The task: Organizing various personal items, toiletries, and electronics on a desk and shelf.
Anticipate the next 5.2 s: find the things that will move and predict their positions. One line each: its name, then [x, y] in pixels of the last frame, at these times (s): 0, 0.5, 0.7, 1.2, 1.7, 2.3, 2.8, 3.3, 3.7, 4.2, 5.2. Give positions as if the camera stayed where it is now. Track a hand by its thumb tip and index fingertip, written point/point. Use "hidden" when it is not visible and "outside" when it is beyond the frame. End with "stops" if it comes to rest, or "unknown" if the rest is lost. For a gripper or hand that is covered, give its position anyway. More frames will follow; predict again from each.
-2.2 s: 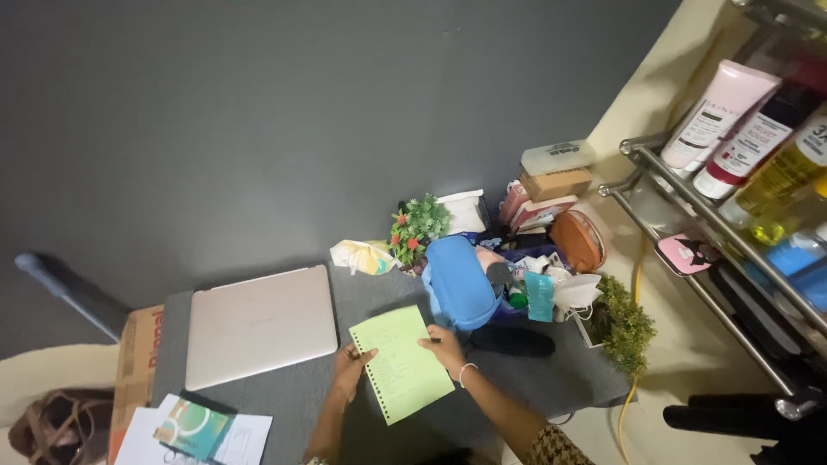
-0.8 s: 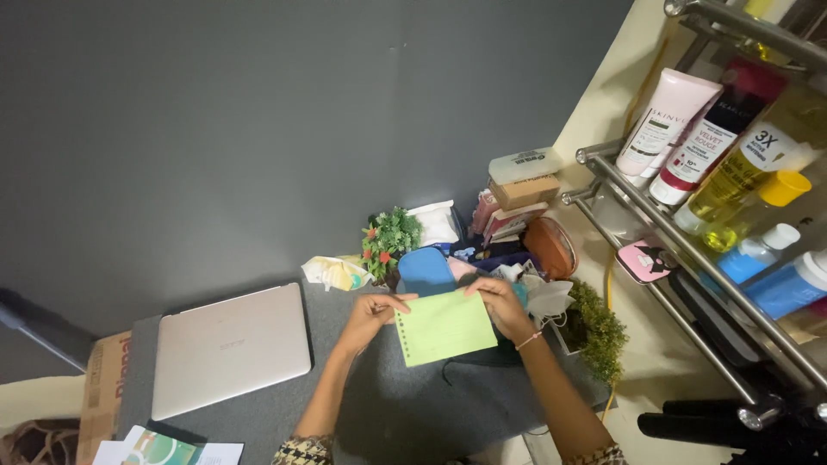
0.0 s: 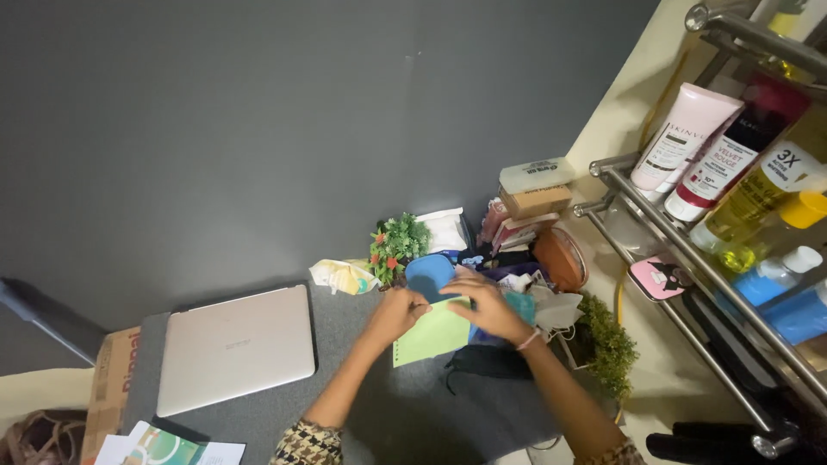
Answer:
green notepaper sheet: [433, 332] [436, 314] [445, 311] [488, 352] [524, 407] [507, 449] outside outside outside [565, 452] [558, 435]
wooden desk drawer: hidden hidden hidden hidden hidden [543, 439] [557, 444] outside outside outside [563, 458]
left hand: [428, 309]/[427, 307] [427, 295]/[425, 293] [419, 293]/[417, 293] [465, 349]/[467, 346] [502, 395]/[500, 395] [492, 434]/[485, 435] [508, 456]/[503, 455] outside outside outside [492, 426]/[499, 421]
right hand: [449, 304]/[442, 291] [459, 292]/[455, 291] [484, 288]/[479, 285] [541, 351]/[538, 345] [568, 441]/[566, 430] [527, 463]/[529, 440] outside outside outside [581, 460]/[578, 459] [574, 444]/[569, 441]

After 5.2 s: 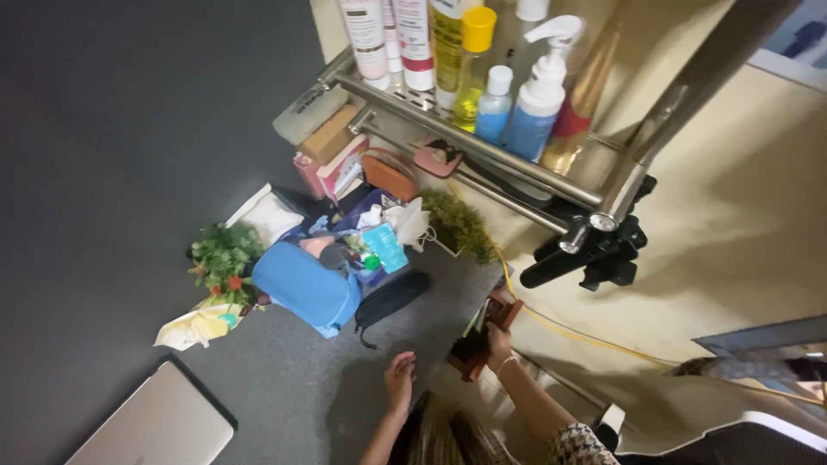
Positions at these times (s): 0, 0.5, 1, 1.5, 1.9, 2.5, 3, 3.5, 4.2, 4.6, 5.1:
white face mask: [410, 222] [410, 222] [410, 222] [410, 222] [400, 215] [343, 214] [281, 263] [257, 290] [227, 334] [176, 352] [125, 455]
left hand: [409, 360]/[414, 351] [396, 359]/[402, 353] [387, 338]/[392, 330] [371, 319]/[371, 304] [367, 294]/[368, 279] [349, 252]/[329, 225] [296, 267]/[249, 238] [248, 294]/[225, 288] [225, 317]/[230, 312] [151, 344]/[165, 341] [115, 426]/[117, 419]
right hand: [486, 320]/[485, 318] [459, 342]/[459, 309] [436, 282]/[449, 263] [420, 229]/[443, 213] [405, 218]/[413, 214] [361, 210]/[360, 200] [315, 250]/[313, 244] [294, 243]/[281, 234] [217, 302]/[198, 292] [183, 299]/[171, 292] [102, 410]/[91, 413]

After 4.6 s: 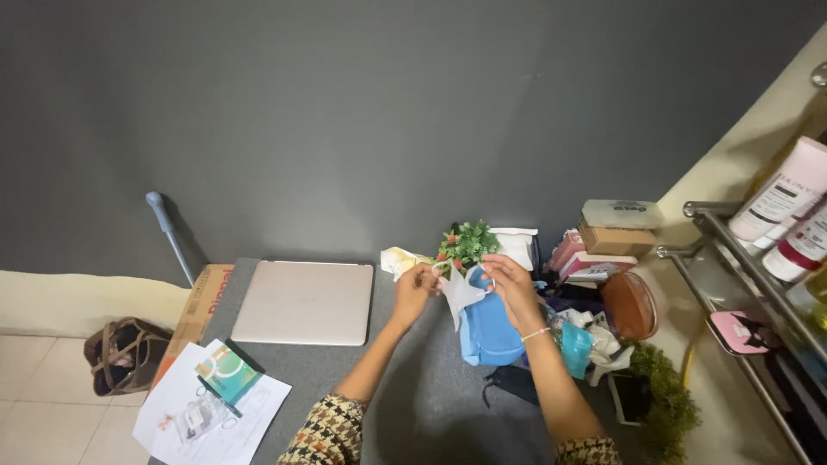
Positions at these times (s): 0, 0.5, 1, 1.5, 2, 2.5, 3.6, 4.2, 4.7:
white face mask: [460, 292] [384, 314] [300, 342] [215, 348] [122, 319] [140, 318] hidden hidden hidden
blue zippered cosmetic bag: [491, 325] [491, 325] [491, 325] [491, 325] [491, 325] [491, 325] [491, 325] [476, 292] [473, 293]
black makeup brush: [533, 316] [533, 316] [533, 316] [533, 316] [533, 316] [533, 316] [533, 316] [512, 297] [510, 293]
left hand: [437, 272]/[440, 277] [379, 292]/[379, 290] [304, 339]/[296, 341] [211, 351]/[209, 349] [122, 322]/[115, 314] [145, 320]/[131, 309] [412, 283]/[411, 251] [502, 311]/[485, 267] [505, 316]/[487, 270]
right hand: [488, 269]/[482, 258] [392, 280]/[384, 276] [307, 334]/[293, 331] [205, 348]/[204, 347] [126, 311]/[117, 310] [143, 309]/[134, 304] [446, 275]/[455, 248] [500, 295]/[511, 262] [502, 294]/[506, 260]

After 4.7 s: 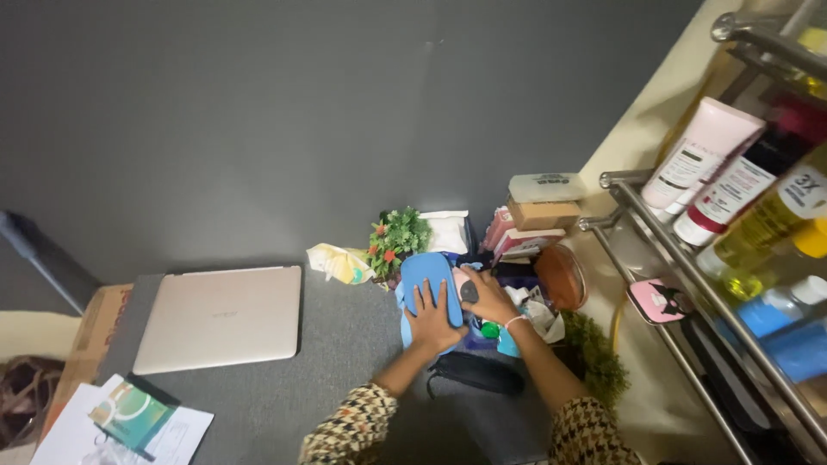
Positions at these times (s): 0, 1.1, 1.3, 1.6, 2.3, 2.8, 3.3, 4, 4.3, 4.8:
blue zippered cosmetic bag: [429, 302] [437, 317] [433, 316] [426, 319] [384, 338] [382, 329] [380, 326] [379, 323] [382, 320] [386, 320]
black makeup brush: [469, 292] [472, 282] [468, 284] [468, 292] [427, 355] [467, 327] [416, 374] [418, 379] [428, 380] [428, 380]
pink blush compact: [460, 278] [460, 278] [460, 278] [460, 278] [460, 278] [433, 316] [396, 399] [387, 388] stops
left hand: [466, 330]/[441, 279] [405, 347]/[406, 344] [399, 340]/[402, 342] [385, 334]/[391, 342] [334, 296]/[320, 290] [338, 307]/[315, 291] [363, 358]/[356, 340] [384, 356]/[384, 343] [362, 323]/[365, 310] [370, 312]/[376, 299]
right hand: [461, 304]/[462, 264] [460, 293]/[470, 271] [457, 295]/[469, 271] [455, 305]/[467, 284] [406, 352]/[425, 344] [447, 327]/[460, 319] [408, 392]/[412, 364] [413, 397]/[412, 367] [415, 331]/[420, 334] [402, 306]/[398, 299]

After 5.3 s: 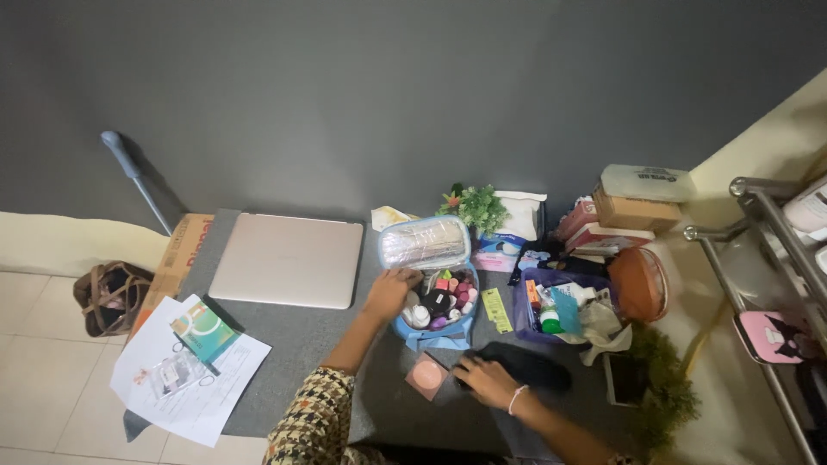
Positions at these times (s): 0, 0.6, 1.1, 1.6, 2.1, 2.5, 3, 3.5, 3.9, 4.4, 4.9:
black makeup brush: [464, 369] [421, 285] [416, 287] [408, 287] [419, 292] stops
pink blush compact: [426, 376] [426, 376] [426, 376] [426, 376] [426, 376] [426, 376] [425, 372] [422, 379] [424, 285] [415, 277] [411, 286]
left hand: [407, 291]/[420, 274] [410, 275]/[419, 252] [399, 273]/[395, 279] [398, 278]/[396, 272] [400, 285]/[400, 277] [410, 292]/[410, 288] [384, 299]/[386, 295] [398, 281]/[394, 279] stops
right hand: [472, 393]/[455, 370] [426, 299]/[413, 267] [432, 290]/[411, 275] [419, 297]/[405, 278] [444, 299]/[440, 281] [440, 306]/[437, 285] [428, 385]/[430, 345] [426, 379]/[418, 356] [436, 293]/[428, 281] [429, 280]/[425, 266] [437, 288]/[419, 277]

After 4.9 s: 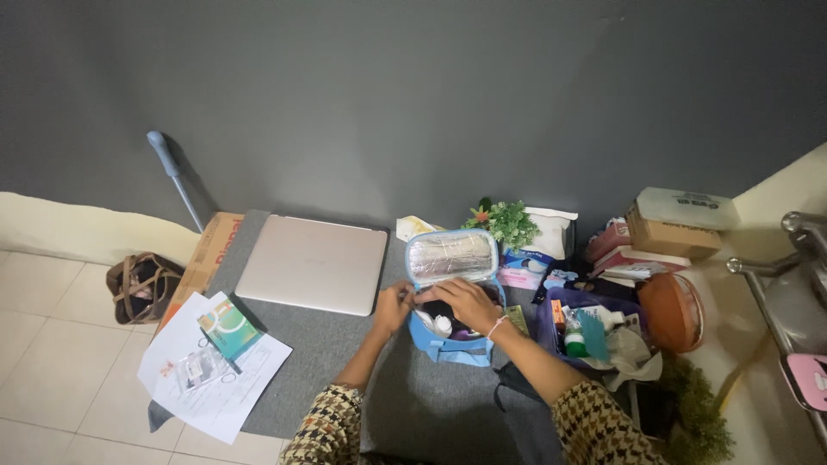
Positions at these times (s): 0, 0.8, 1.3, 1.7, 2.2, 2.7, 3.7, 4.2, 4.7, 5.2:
left hand: [411, 293]/[411, 288] [411, 290]/[411, 288] [410, 289]/[411, 287] [406, 287]/[408, 285] [413, 286]/[415, 286] [407, 281]/[407, 276] [399, 301]/[408, 284] [407, 287]/[412, 284] [399, 309]/[402, 294] [418, 356]/[417, 330]
right hand: [450, 299]/[433, 287] [434, 296]/[419, 288] [427, 302]/[419, 295] [435, 305]/[415, 293] [498, 270]/[498, 253] [474, 277]/[479, 260] [496, 279]/[487, 268] [429, 279]/[424, 271] [427, 278]/[425, 275] [427, 280]/[426, 277]

